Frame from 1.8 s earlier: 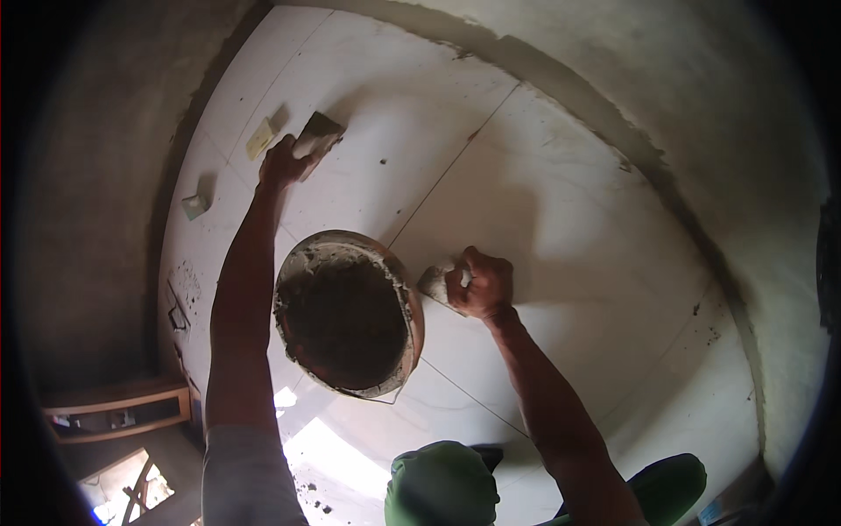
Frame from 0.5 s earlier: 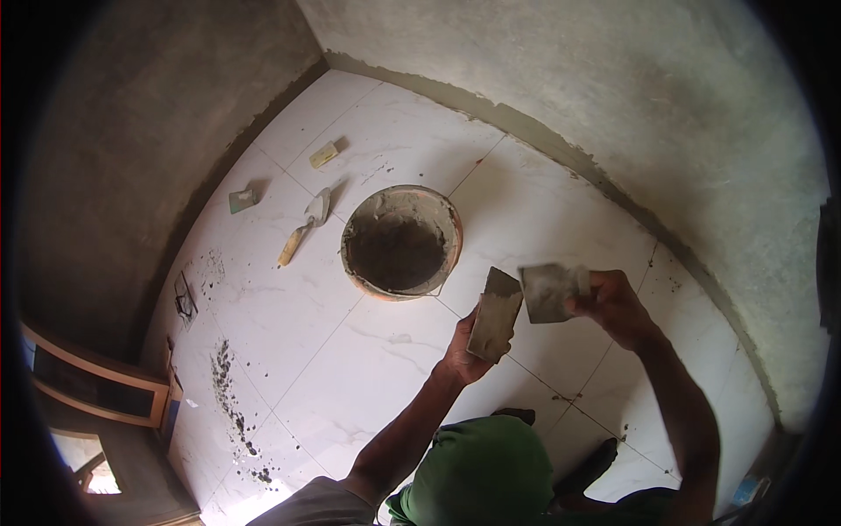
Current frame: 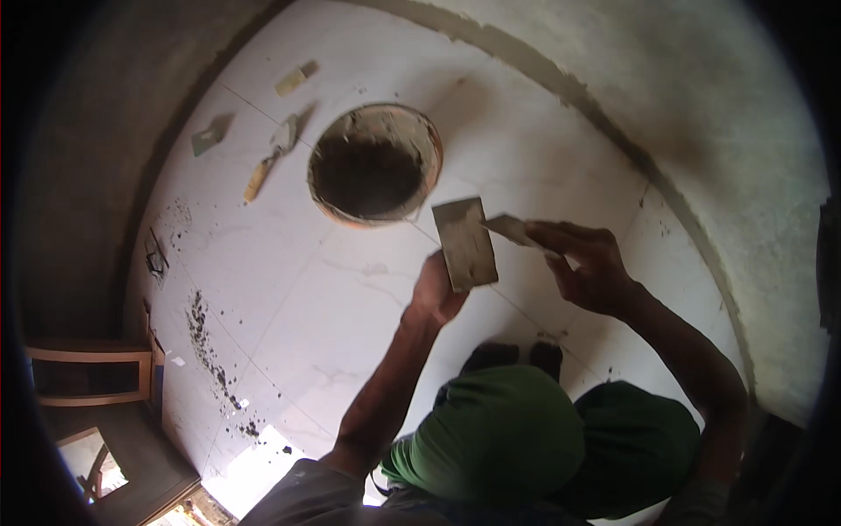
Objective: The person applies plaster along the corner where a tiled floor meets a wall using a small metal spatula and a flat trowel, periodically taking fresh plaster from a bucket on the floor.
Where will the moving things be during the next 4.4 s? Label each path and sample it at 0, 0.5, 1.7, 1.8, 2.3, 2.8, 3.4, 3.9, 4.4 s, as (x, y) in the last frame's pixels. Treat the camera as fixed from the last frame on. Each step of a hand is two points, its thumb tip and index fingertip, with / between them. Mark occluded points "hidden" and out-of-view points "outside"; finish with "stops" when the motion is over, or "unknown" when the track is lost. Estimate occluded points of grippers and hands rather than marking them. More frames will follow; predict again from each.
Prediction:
flat rectangular trowel: (464, 243) (452, 261) (430, 309) (436, 313) (424, 305) (432, 304) (442, 311) (435, 291) (439, 290)
small metal spatula: (514, 231) (485, 265) (438, 309) (426, 285) (432, 299) (436, 293) (462, 280) (493, 281) (481, 254)
left hand: (462, 249)/(479, 241) (445, 268)/(468, 256) (426, 314)/(444, 309) (425, 314)/(442, 312) (412, 300)/(424, 311) (423, 299)/(430, 303) (439, 308)/(448, 300) (435, 298)/(449, 286) (426, 300)/(443, 286)
right hand: (549, 251)/(536, 230) (523, 285)/(499, 261) (464, 307)/(455, 302) (461, 302)/(450, 295) (459, 303)/(443, 293) (468, 307)/(454, 297) (477, 264)/(474, 268) (503, 264)/(501, 268) (498, 269)/(491, 260)

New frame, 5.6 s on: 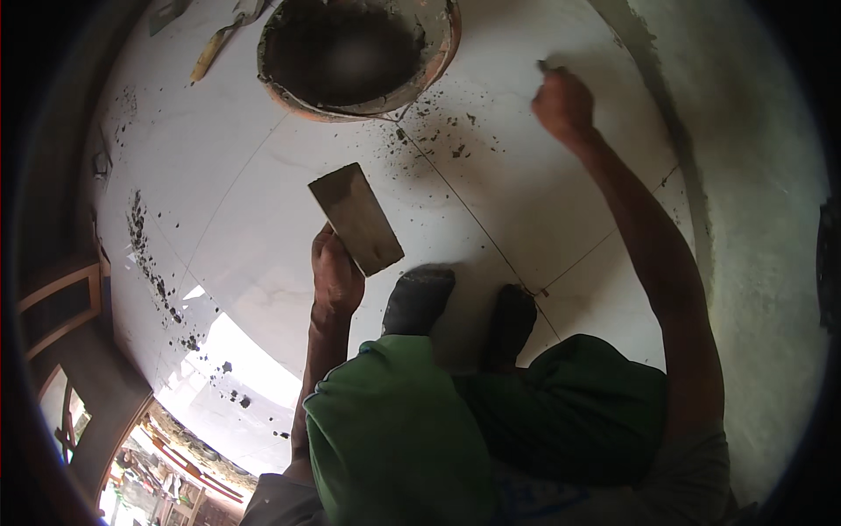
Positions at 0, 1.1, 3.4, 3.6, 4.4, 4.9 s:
flat rectangular trowel: (356, 218) (272, 131) (354, 6) (350, 14) (459, 36) (401, 22)
small metal spatula: (543, 67) (469, 133) (431, 127) (427, 109) hidden hidden
plaster bucket: (357, 50) (357, 50) (413, 92) (392, 98) (438, 116) (421, 107)
left hand: (353, 234)/(371, 215) (250, 138)/(279, 102) (317, 10)/outside (322, 24)/outside (418, 12)/outside outside
right hand: (539, 100)/(539, 94) (495, 117)/(480, 119) (464, 128)/(458, 119) (470, 137)/(457, 125) (436, 147)/(434, 125) (457, 133)/(457, 133)

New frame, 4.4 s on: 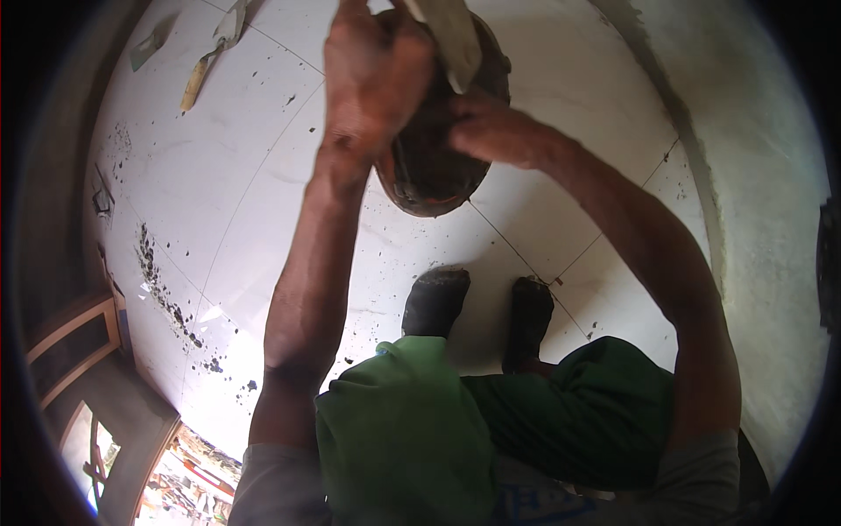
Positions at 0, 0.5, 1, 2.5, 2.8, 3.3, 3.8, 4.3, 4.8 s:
flat rectangular trowel: (449, 34) (386, 26) (265, 49) (151, 286) (168, 246) (176, 221) (186, 226) (186, 241) (384, 177)
small metal spatula: hidden hidden (464, 130) (618, 40) (627, 50) (641, 57) (637, 53) (618, 21) (628, 118)
plaster bucket: (436, 118) (416, 111) (380, 101) (359, 113) stops
left hand: (403, 14)/outside (328, 6)/outside (271, 80)/(268, 63) (141, 298)/(144, 259) (154, 267)/(159, 229) (168, 243)/(174, 204) (181, 250)/(185, 210) (179, 272)/(183, 227) (358, 194)/(367, 150)
right hand: (438, 148)/(433, 125) (457, 132)/(458, 131) (463, 106)/(444, 103) (629, 52)/(634, 45) (638, 59)/(645, 55) (658, 66)/(657, 62) (646, 64)/(649, 60) (639, 37)/(637, 32) (633, 137)/(625, 120)

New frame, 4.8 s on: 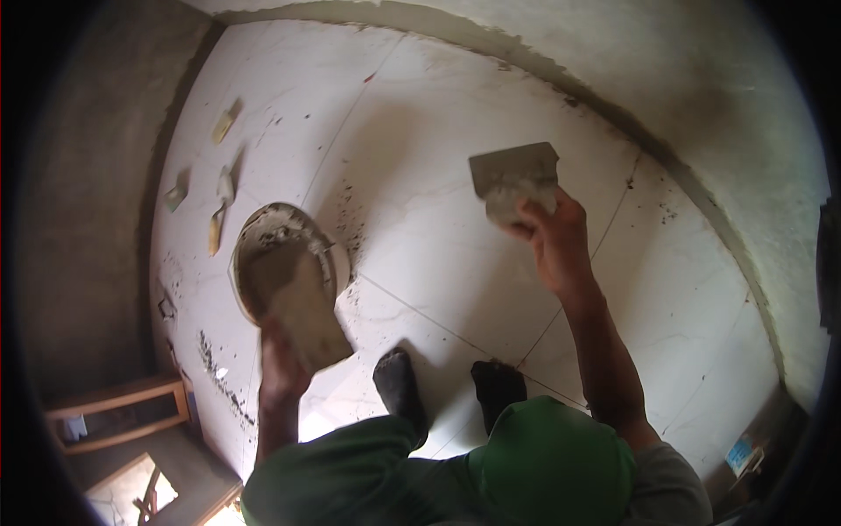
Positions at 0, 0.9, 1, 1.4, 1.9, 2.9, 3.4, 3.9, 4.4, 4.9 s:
flat rectangular trowel: (306, 316) (408, 261) (406, 261) (368, 226) (462, 258) (397, 289) (399, 286) (393, 288) (383, 285) (421, 266)
small metal spatula: (515, 180) (442, 254) (447, 250) (523, 276) (503, 278) (596, 129) (578, 117) (568, 76) (595, 119) (448, 264)
left hand: (285, 332)/(294, 298) (396, 259)/(426, 245) (394, 262)/(424, 249) (332, 232)/(377, 210) (435, 259)/(440, 231) (381, 289)/(391, 268) (384, 283)/(395, 268) (376, 283)/(385, 268) (370, 286)/(386, 266) (421, 275)/(438, 267)
right hand: (524, 199)/(516, 183) (476, 290)/(454, 262) (478, 286)/(459, 258) (538, 294)/(533, 268) (526, 276)/(509, 266) (611, 132)/(616, 130) (596, 121)/(597, 124) (586, 84)/(588, 86) (614, 128)/(610, 121) (478, 299)/(458, 269)

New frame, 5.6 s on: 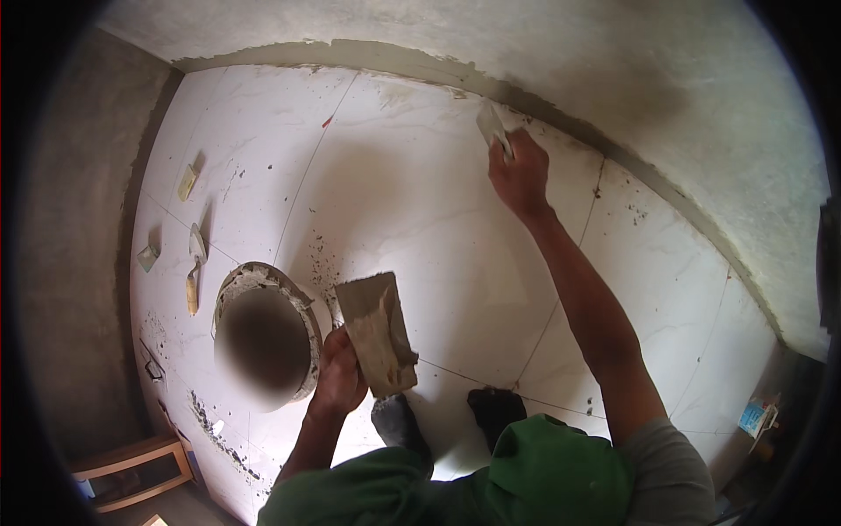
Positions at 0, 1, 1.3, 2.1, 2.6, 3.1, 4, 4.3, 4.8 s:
flat rectangular trowel: (376, 334) (370, 371) (370, 366) (366, 367) (361, 369) (427, 361) (415, 334) (421, 340) (401, 375)
small metal spatula: (493, 128) (553, 124) (516, 94) (545, 110) (629, 159) (474, 347) (474, 341) (477, 242) (402, 77)
left hand: (364, 340)/(382, 323) (352, 378)/(370, 360) (354, 370)/(371, 353) (354, 372)/(366, 356) (352, 372)/(365, 354) (409, 353)/(434, 338) (396, 350)/(402, 309) (401, 344)/(411, 321) (388, 372)/(397, 357)
right hand: (497, 140)/(503, 146) (547, 134)/(553, 137) (517, 112)/(525, 114) (546, 132)/(551, 137) (623, 173)/(635, 167) (489, 352)/(479, 359) (516, 358)/(498, 343) (519, 275)/(500, 253) (406, 86)/(414, 90)

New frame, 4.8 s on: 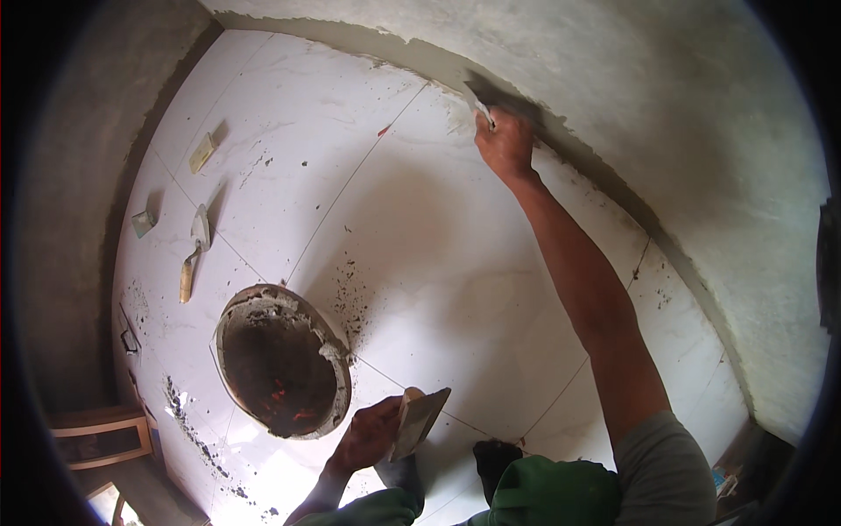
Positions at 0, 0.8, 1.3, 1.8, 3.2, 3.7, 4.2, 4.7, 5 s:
flat rectangular trowel: (417, 421) (409, 424) (405, 428) (409, 437) (402, 434) (407, 437) (406, 437) (397, 446) (399, 452)
small metal spatula: (480, 104) (480, 88) (514, 127) (533, 100) (478, 91) (555, 137) (501, 132) (454, 69) (461, 100)
left hand: (404, 417)/(414, 401) (397, 419)/(404, 407) (393, 422)/(403, 407) (396, 428)/(405, 418) (394, 427)/(396, 414) (396, 428)/(402, 415) (393, 429)/(401, 419) (384, 440)/(389, 430) (387, 449)/(396, 435)
right hand: (482, 115)/(489, 122) (479, 107)/(482, 116) (517, 132)/(524, 133) (533, 113)/(541, 118) (473, 106)/(479, 116) (552, 149)/(558, 159) (498, 143)/(506, 147) (455, 93)/(466, 96) (458, 107)/(469, 113)

